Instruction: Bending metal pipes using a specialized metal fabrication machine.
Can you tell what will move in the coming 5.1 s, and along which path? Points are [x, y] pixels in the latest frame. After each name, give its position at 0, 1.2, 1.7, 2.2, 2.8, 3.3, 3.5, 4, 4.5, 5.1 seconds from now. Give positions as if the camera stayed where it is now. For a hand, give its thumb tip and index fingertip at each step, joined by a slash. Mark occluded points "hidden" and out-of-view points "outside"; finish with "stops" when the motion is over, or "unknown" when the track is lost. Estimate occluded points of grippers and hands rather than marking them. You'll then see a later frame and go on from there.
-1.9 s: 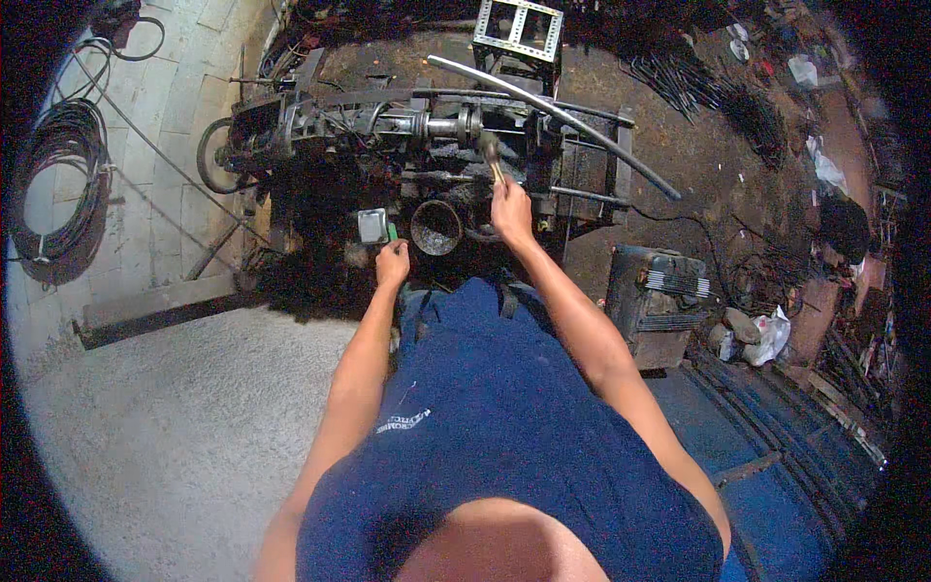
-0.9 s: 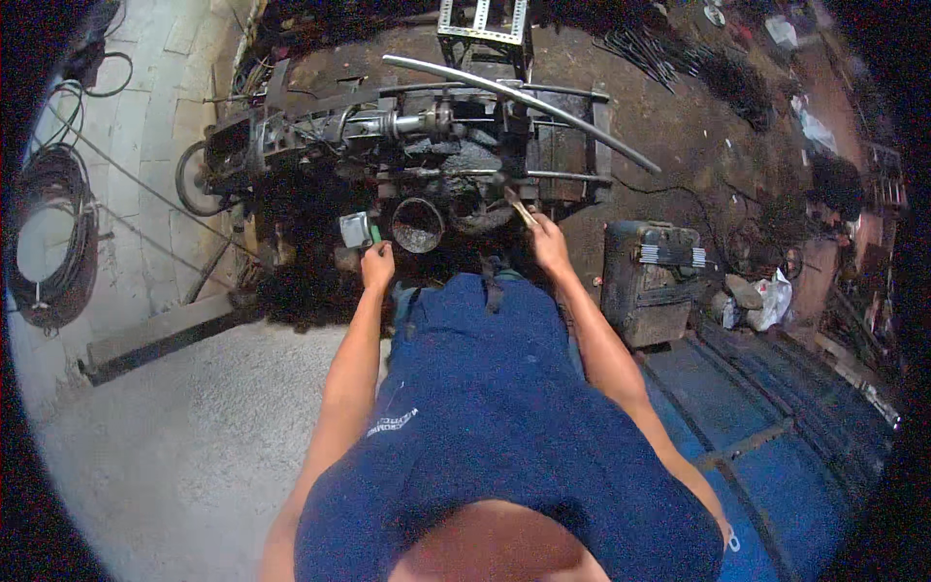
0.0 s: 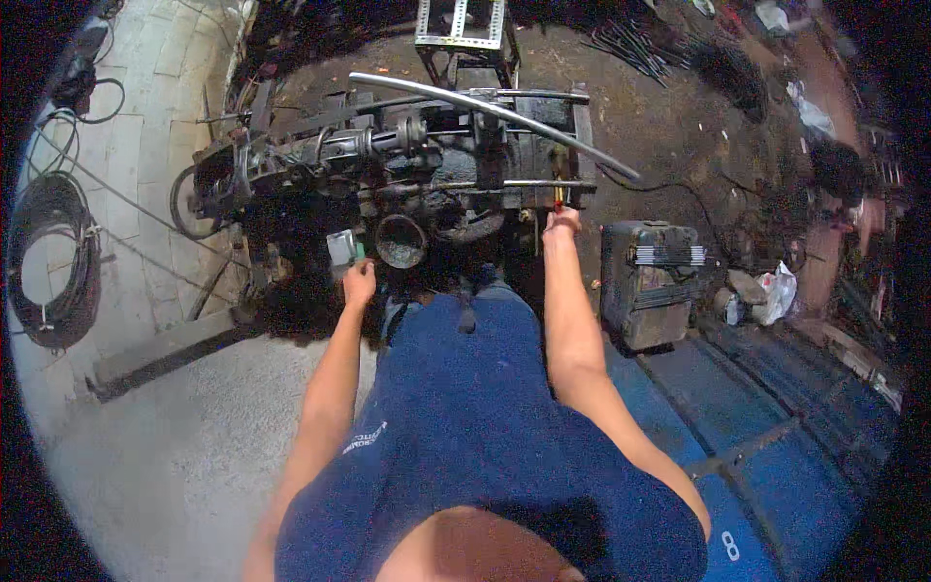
right hand: [560, 199]/[554, 195] [452, 81]/[477, 89] [461, 81]/[479, 85] [475, 87]/[496, 90] stops

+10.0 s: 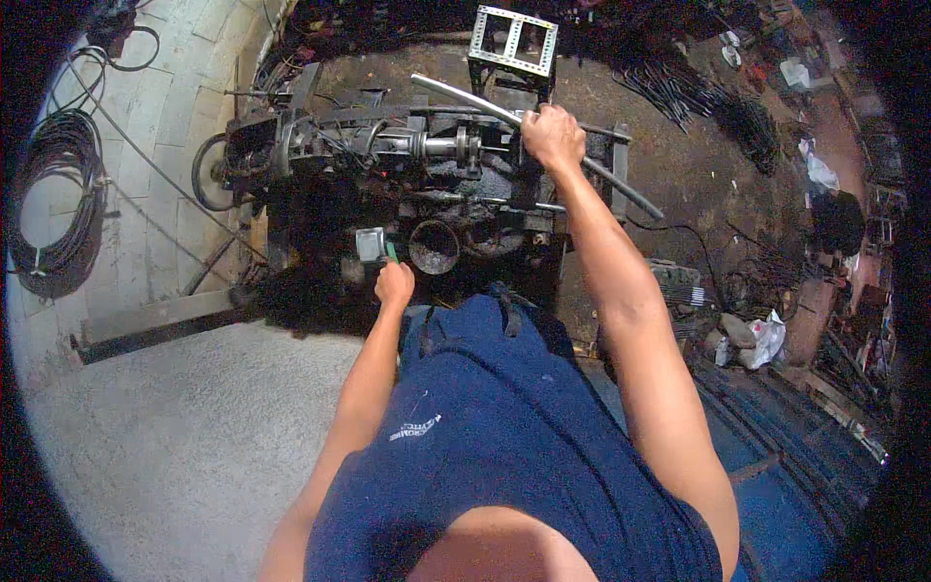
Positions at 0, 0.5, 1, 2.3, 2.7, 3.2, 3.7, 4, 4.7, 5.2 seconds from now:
long thin screwdriver: hidden hidden hidden [570, 285] [466, 223] [272, 170] [281, 167] [303, 155] [288, 139] [291, 143]
spoked pulley wheel: [220, 172] [220, 172] [220, 172] [220, 172] [220, 172] [224, 155] [230, 164] [228, 163] [238, 156] [228, 159]
left hand: [404, 262]/[396, 270] [404, 271]/[398, 276] [413, 286]/[406, 286] [427, 258]/[415, 247] [357, 224]/[350, 216] [214, 158]/[205, 161] [219, 166]/[226, 171] [207, 188]/[206, 185] [227, 140]/[229, 152] [214, 155]/[220, 163]
right hand: [532, 113]/[546, 120] [533, 113]/[547, 120] [538, 112]/[551, 117] [582, 316]/[585, 313] [487, 248]/[491, 248] [279, 187]/[275, 199] [291, 181]/[285, 191] [304, 156]/[325, 158] [299, 137]/[309, 135] [302, 147]/[313, 143]

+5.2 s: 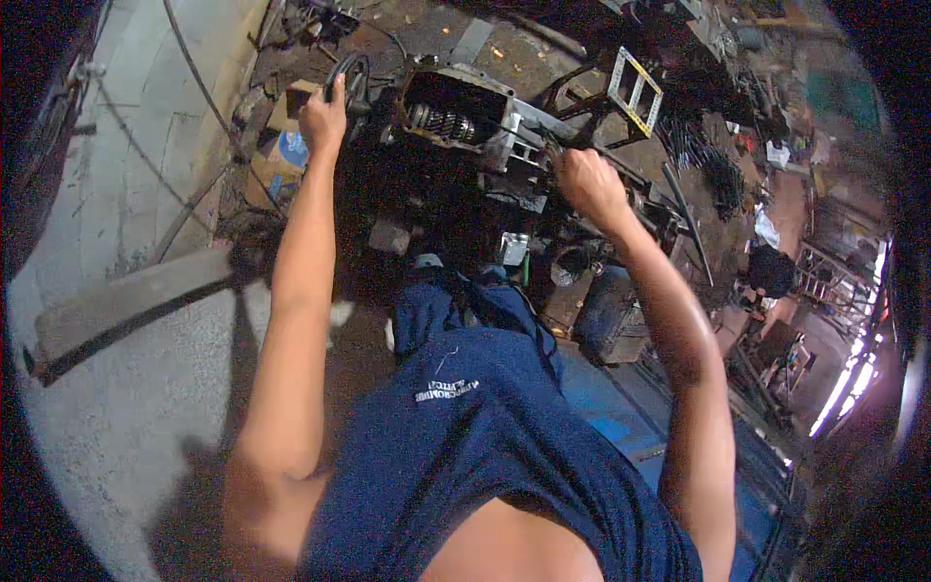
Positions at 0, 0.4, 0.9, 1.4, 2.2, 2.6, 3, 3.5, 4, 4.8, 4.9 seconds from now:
green switch lever: [528, 267] [528, 267] [528, 267] [528, 267] [523, 258] [512, 257] [514, 258] [516, 259] [514, 254] stops
long thin screwdriver: [529, 143] [616, 287] [646, 287] [648, 261] hidden hidden hidden hidden hidden [658, 294] [658, 294]
spoked pulley wheel: [346, 90] [330, 120] [369, 116] stops
left hand: [335, 80]/[321, 90] [357, 99]/[320, 86] [506, 253]/[495, 252] [505, 265]/[494, 265] [516, 247]/[522, 256] [503, 247]/[512, 253] [507, 246]/[515, 255] [513, 250]/[520, 256] [509, 248]/[515, 257] [516, 246]/[498, 252] [519, 245]/[500, 252]
right hand: [561, 165]/[567, 165] [606, 312]/[603, 312] [626, 299]/[622, 302] [631, 251]/[632, 253] [695, 212]/[694, 209] [684, 204]/[677, 207] [685, 205]/[677, 209] [685, 205]/[679, 211] [686, 206]/[680, 213] stops

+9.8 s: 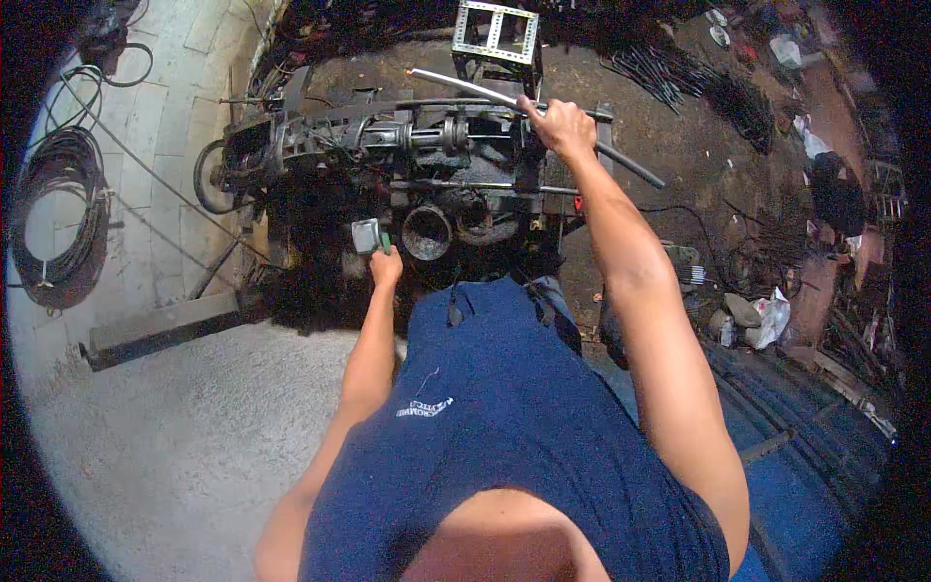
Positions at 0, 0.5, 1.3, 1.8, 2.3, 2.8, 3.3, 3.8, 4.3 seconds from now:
right hand: [522, 102]/[555, 119] [528, 102]/[560, 120] [544, 99]/[563, 117] stops

